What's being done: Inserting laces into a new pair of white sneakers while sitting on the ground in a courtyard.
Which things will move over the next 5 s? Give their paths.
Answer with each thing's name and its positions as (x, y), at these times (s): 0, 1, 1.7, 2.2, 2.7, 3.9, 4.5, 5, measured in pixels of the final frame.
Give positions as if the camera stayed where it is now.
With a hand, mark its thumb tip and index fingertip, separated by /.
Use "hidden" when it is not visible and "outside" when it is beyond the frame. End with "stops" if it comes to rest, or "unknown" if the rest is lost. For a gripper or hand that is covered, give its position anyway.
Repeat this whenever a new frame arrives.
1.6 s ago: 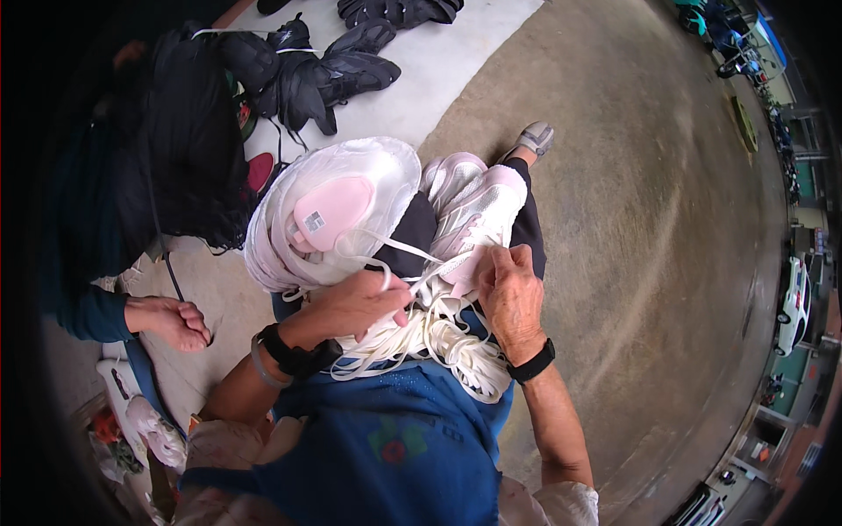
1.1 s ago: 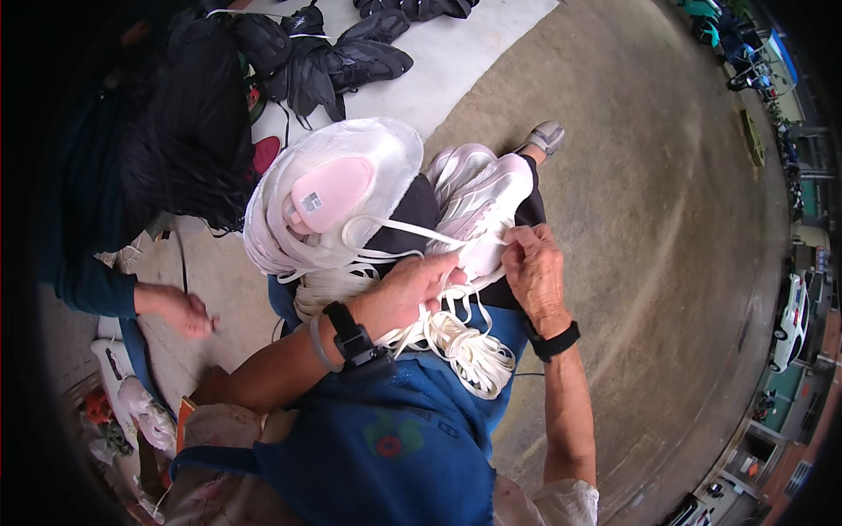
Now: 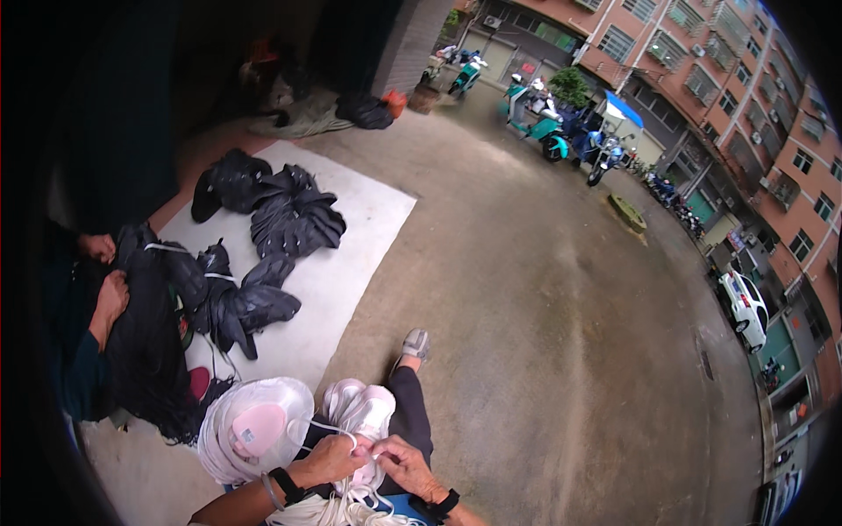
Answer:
flat white shoelace: (353, 438) (345, 434) (346, 443) (345, 431) (358, 441) (336, 466) (371, 449) (382, 443)
left hand: (365, 458)/(367, 450) (352, 445)/(352, 439) (351, 451)/(343, 446) (361, 457)/(348, 448) (347, 442)/(339, 436) (300, 495)/(292, 494) (349, 455)/(350, 448) (369, 450)/(373, 441)
right hand: (378, 459)/(375, 453) (369, 449)/(365, 440) (358, 454)/(356, 448) (385, 448)/(384, 453) (386, 446)/(386, 451) (388, 456)/(391, 447) (393, 453)/(386, 447) (397, 448)/(394, 440)

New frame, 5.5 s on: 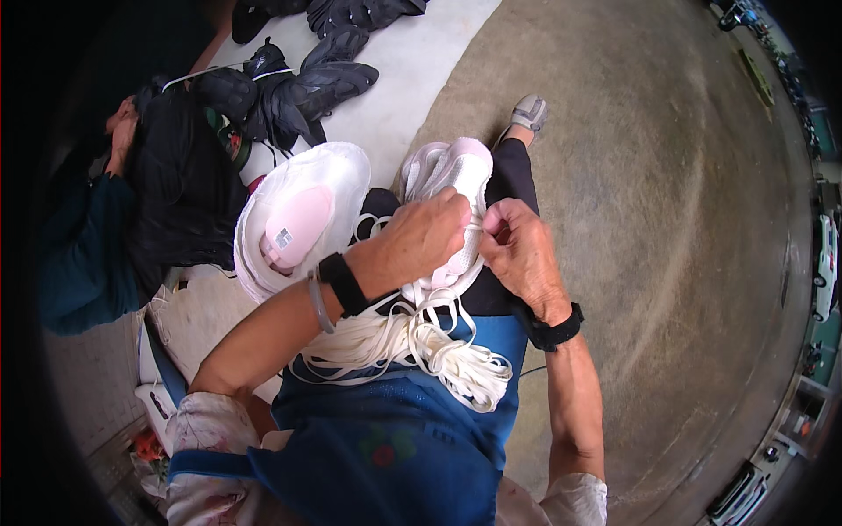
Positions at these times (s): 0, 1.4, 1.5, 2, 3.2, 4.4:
white and pink sneaker upper: (460, 204) (459, 218) (459, 210) (449, 216) (468, 190) (397, 239)
flat white shoelace: (474, 225) (451, 229) (450, 227) (438, 229) (380, 263) (395, 249)
left hand: (457, 231)/(456, 218) (431, 245)/(430, 235) (432, 236)/(426, 232) (394, 246)/(392, 244) (372, 328)/(371, 323) (238, 240)/(256, 231)
right hand: (490, 238)/(491, 230) (465, 253)/(467, 250) (474, 248)/(475, 243) (461, 242)/(462, 227) (414, 255)/(416, 252) (709, 154)/(585, 173)

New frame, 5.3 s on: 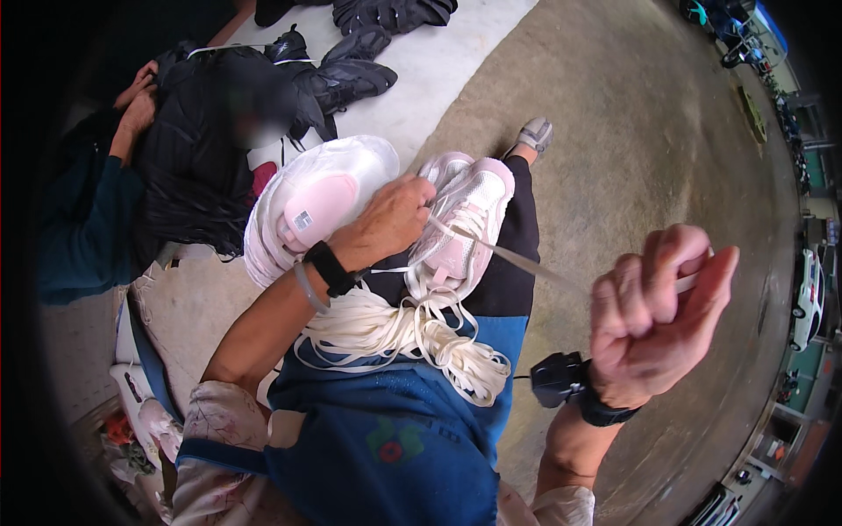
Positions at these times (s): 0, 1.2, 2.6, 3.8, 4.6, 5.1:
white and pink sneaker upper: (464, 227) (483, 217) (478, 227) (484, 229) (486, 229) (480, 225)
flat white shoelace: (480, 242) (438, 230) (435, 228) (413, 212) (407, 203) (429, 236)
left hand: (436, 197)/(434, 188) (443, 274)/(450, 259) (437, 259)/(437, 254) (444, 250)/(437, 250) (448, 249)/(446, 242) (417, 297)/(413, 287)
right hand: (738, 249)/(672, 254) (418, 282)/(410, 292) (471, 274)/(447, 294) (469, 282)/(453, 315) stops

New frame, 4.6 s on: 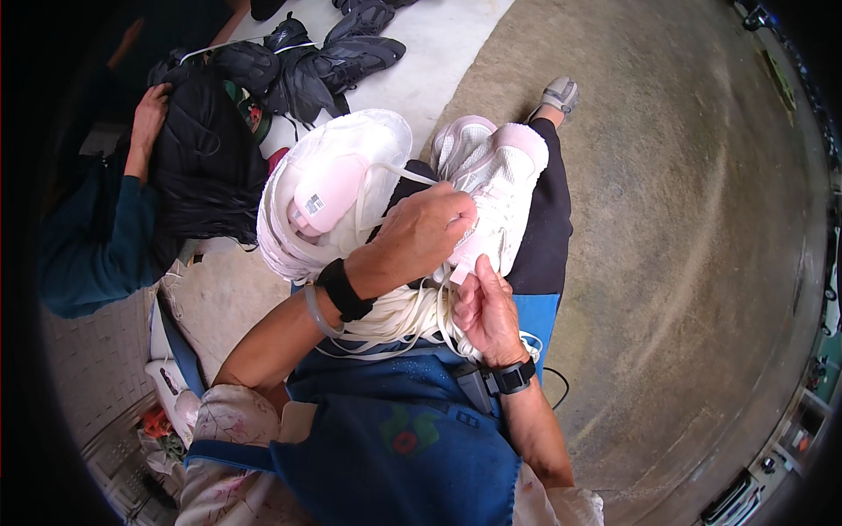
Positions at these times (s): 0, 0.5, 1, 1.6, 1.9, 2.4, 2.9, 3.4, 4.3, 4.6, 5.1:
white and pink sneaker upper: (501, 201) (495, 196) (496, 197) (493, 192) (497, 190) (492, 196) (486, 197) stops
flat white shoelace: (414, 178) (442, 212) (448, 210) (455, 207) (458, 208) (468, 217) (497, 228) (533, 241) (517, 236) (491, 220) (483, 217)
left hand: (464, 224)/(462, 217) (432, 279)/(429, 267) (459, 237)/(462, 246) (467, 215)/(470, 228) (471, 216)/(474, 231) (466, 230)/(474, 240) (423, 240)/(420, 219) (443, 226)/(442, 198) (368, 199)/(367, 195) (425, 273)/(425, 261) (444, 259)/(448, 257)
right hand: (491, 255)/(473, 293) (489, 254)/(472, 292) (490, 268)/(467, 292) (495, 237)/(500, 229) (493, 230)/(497, 235) (596, 218)/(584, 219) (731, 285)/(726, 275) (779, 338)/(775, 348) (733, 356)/(724, 366) (664, 286)/(662, 281) (504, 250)/(521, 233)

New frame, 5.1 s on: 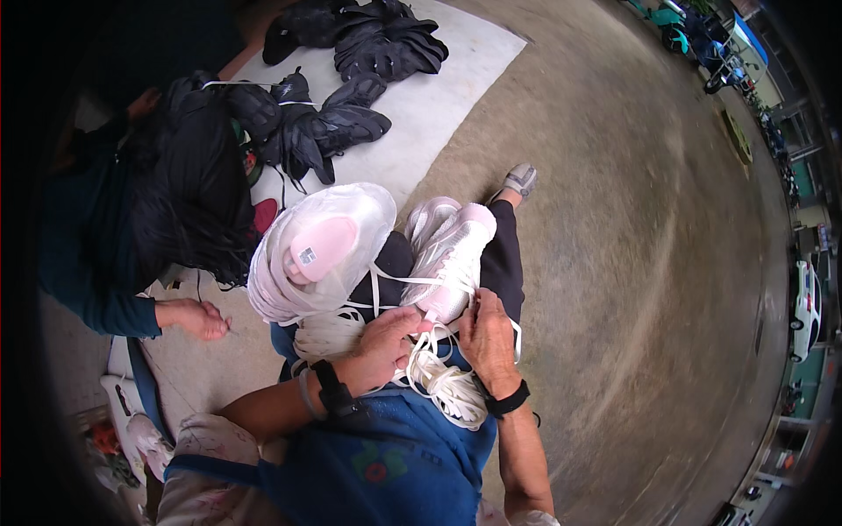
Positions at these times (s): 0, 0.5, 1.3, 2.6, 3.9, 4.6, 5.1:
left hand: (413, 316)/(416, 316) (434, 312)/(431, 317) (436, 307)/(446, 310) (436, 299)/(444, 306) (414, 283)/(419, 277) (400, 272)/(395, 272) (391, 269)/(390, 266)
right hand: (464, 311)/(478, 296) (474, 312)/(480, 296) (477, 320)/(475, 294) (470, 303)/(477, 296) (490, 306)/(488, 301) (487, 311)/(486, 307) (489, 318)/(490, 314)

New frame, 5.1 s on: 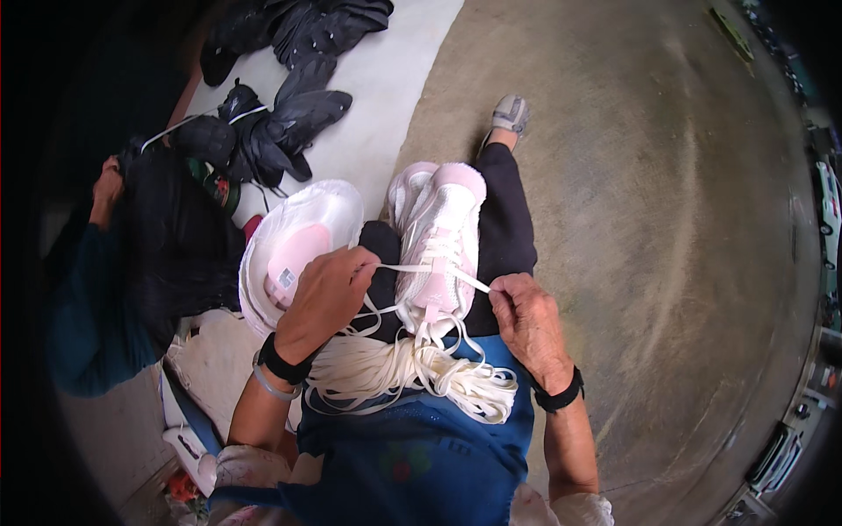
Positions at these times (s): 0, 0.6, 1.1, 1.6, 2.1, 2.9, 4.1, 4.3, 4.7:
left hand: (370, 269)/(369, 264) (361, 275)/(359, 274) (355, 272)/(353, 271) (341, 272)/(341, 270) (347, 268)/(345, 247) (388, 274)/(389, 252) (396, 277)/(394, 274) (398, 274)/(397, 269) (401, 264)/(405, 260)
right hand: (498, 296)/(498, 291) (485, 321)/(481, 311) (489, 319)/(485, 322) (490, 311)/(489, 314) (479, 323)/(480, 327) (492, 315)/(489, 316) (509, 320)/(505, 309) (499, 308)/(498, 301) (491, 277)/(493, 273)

